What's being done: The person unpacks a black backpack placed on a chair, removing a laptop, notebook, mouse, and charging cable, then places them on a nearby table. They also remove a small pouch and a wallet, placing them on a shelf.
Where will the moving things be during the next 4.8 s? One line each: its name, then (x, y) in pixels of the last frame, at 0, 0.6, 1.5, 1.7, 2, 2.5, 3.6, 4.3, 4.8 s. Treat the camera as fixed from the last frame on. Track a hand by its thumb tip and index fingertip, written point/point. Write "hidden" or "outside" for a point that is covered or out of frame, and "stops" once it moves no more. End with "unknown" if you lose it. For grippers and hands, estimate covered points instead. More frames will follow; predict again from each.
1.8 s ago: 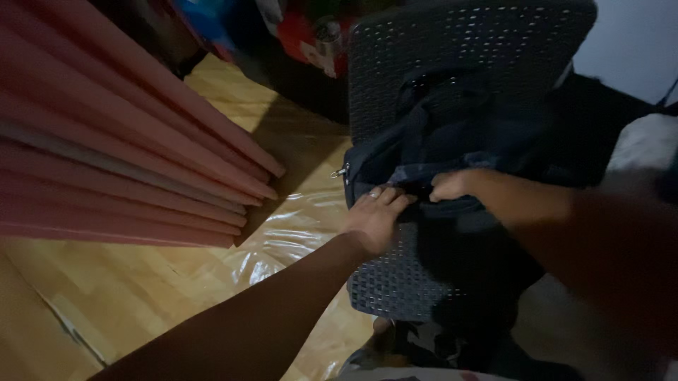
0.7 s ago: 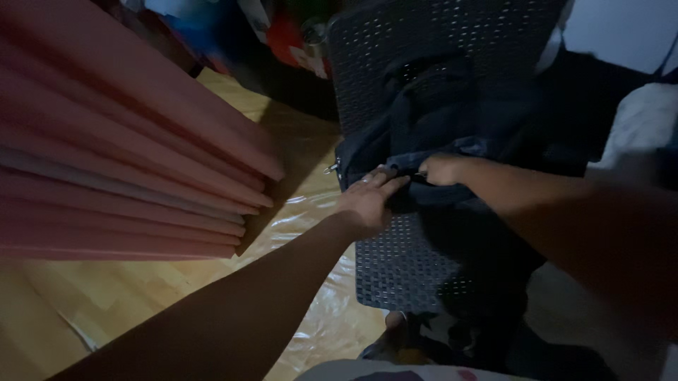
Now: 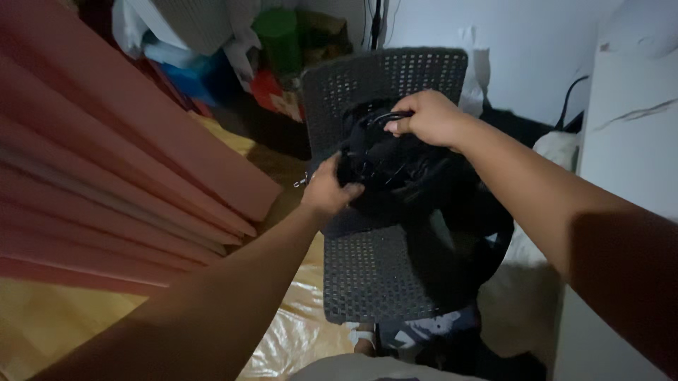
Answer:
black charger with cable: (381, 143) (396, 101) (407, 58) (404, 79) (375, 170) (341, 197) (323, 285) (40, 83) outside
left hand: (359, 189)/(335, 154) (378, 149)/(338, 109) (440, 136)/(404, 125) (405, 129)/(385, 137) (366, 101)/(363, 123) (286, 63)/(306, 84) (180, 133)/(211, 145) outside outside
right hand: (388, 130)/(393, 127) (439, 49)/(442, 52) unknown

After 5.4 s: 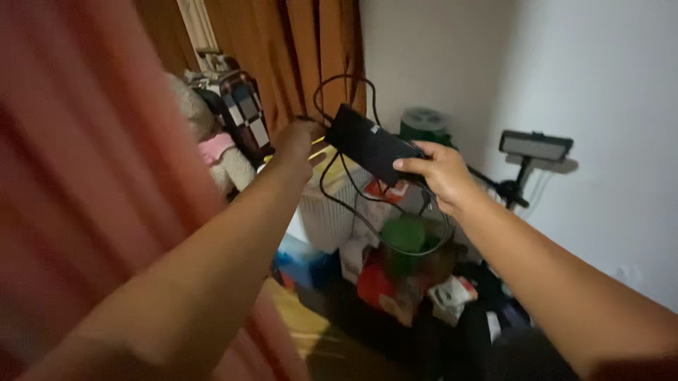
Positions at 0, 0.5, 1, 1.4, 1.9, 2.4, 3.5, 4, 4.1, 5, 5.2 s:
black charger with cable: (369, 143) (352, 100) (336, 115) (336, 143) (337, 141) (343, 146) (343, 146) (343, 146) (343, 146) hidden hidden
left hand: (315, 122)/(322, 123) (318, 89)/(315, 95) (307, 101)/(307, 104) (313, 132)/(312, 133) (313, 137)/(316, 131) (341, 156)/(338, 135) (386, 316)/(386, 261) outside outside outside outside
right hand: (397, 162)/(406, 146) (375, 108)/(377, 101) (346, 114)/(346, 114) (342, 135)/(346, 130) (346, 129)/(348, 128) (370, 144)/(380, 129) (411, 315)/(438, 273) outside outside outside outside

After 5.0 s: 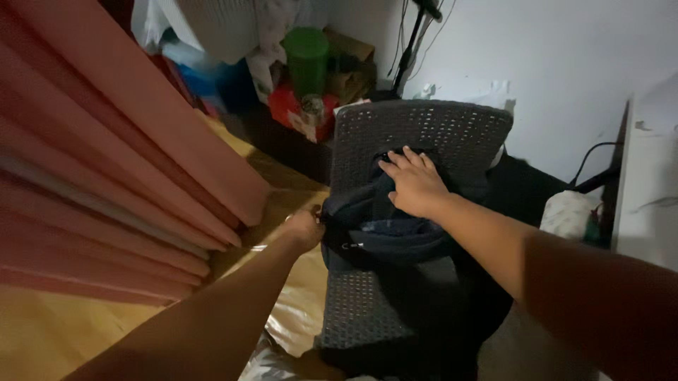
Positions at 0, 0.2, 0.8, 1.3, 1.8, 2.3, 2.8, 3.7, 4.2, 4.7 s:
left hand: (324, 224)/(317, 205) (320, 217)/(316, 214) (324, 222)/(321, 216) (341, 192)/(333, 199) (352, 188)/(352, 188) (371, 214)/(366, 190) (381, 225)/(386, 208) (387, 247)/(388, 235) (382, 258)/(385, 243) (385, 257)/(386, 242)
right hand: (392, 196)/(382, 161) (390, 195)/(390, 180) (402, 225)/(397, 216) (364, 209)/(357, 190) (365, 193)/(361, 194) (415, 180)/(415, 182) (491, 182)/(491, 187) (434, 197)/(433, 191) (405, 210)/(420, 204) (411, 207)/(421, 205)

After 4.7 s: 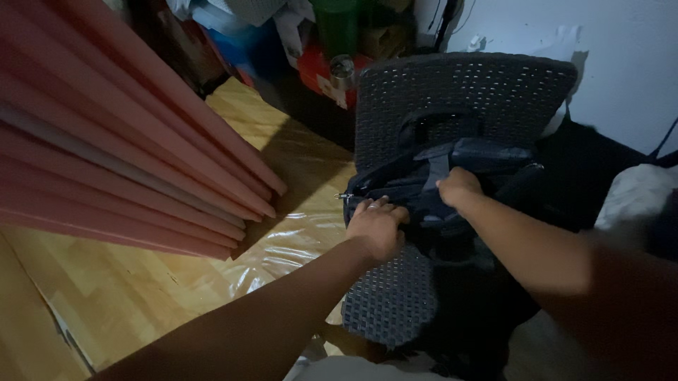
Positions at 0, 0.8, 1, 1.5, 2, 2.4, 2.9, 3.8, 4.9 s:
black laptop bag: (440, 195) (440, 198) (439, 196) (435, 214) (430, 188) stops
black laptop sleeve with red trim: hidden hidden hidden (429, 163) (471, 135) (542, 191) (617, 278) outside outside
left hand: (400, 234)/(404, 218) (403, 240)/(407, 222) (401, 238)/(406, 222) (410, 212)/(409, 194) (455, 174)/(447, 173) (432, 201)/(446, 201) (567, 241)/(581, 234) outside outside
right hand: (439, 180)/(452, 178) (433, 200)/(443, 196) (445, 205)/(449, 207) (470, 163)/(470, 153) (471, 183)/(477, 163) outside outside outside outside

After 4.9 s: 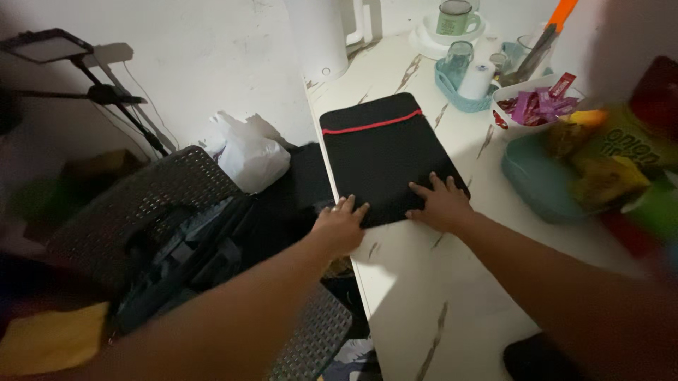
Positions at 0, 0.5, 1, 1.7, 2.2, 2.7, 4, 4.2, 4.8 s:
black laptop sleeve with red trim: (389, 159) (392, 157) (396, 146) stops
left hand: (364, 230)/(366, 204) (357, 237)/(360, 213) (289, 283)/(289, 238) outside/(114, 342) outside/(62, 350) (137, 304)/(120, 278) (155, 311)/(125, 280) (150, 314)/(120, 284) (161, 318)/(153, 296)
right hand: (407, 218)/(412, 185) (408, 217)/(413, 185) (372, 234)/(380, 198) (222, 340)/(229, 286) (168, 321)/(172, 282) (173, 252)/(177, 243) (207, 269)/(219, 265) (210, 267)/(220, 263) (210, 275)/(216, 277)

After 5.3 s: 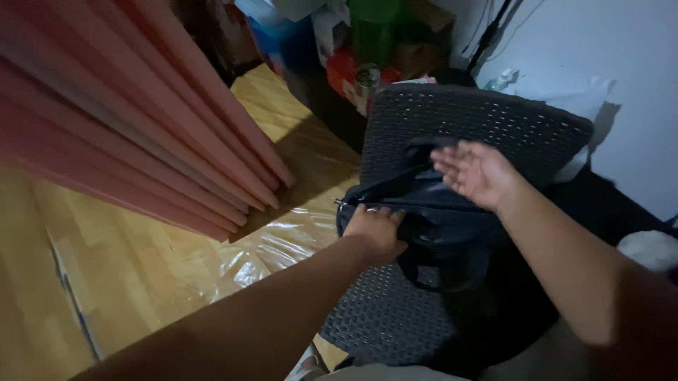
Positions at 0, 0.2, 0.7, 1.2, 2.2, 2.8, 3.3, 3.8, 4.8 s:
black laptop bag: (436, 217) (445, 213) (438, 217) (438, 226) (212, 376) stops
black Dell laptop: hidden hidden hidden (409, 217) (427, 168) (425, 208) (429, 350) outside outside
left hand: (404, 247)/(400, 210) (408, 248)/(402, 202) (406, 260)/(391, 234) (395, 256)/(390, 229) (359, 188)/(346, 165) (340, 191)/(337, 172) (341, 291)/(353, 256) outside/(439, 342) outside
right hand: (463, 144)/(444, 151) (458, 152)/(444, 155) (434, 209)/(434, 193) (434, 226)/(428, 212) (466, 171)/(480, 136) (511, 231)/(515, 204) outside/(533, 374) outside outside

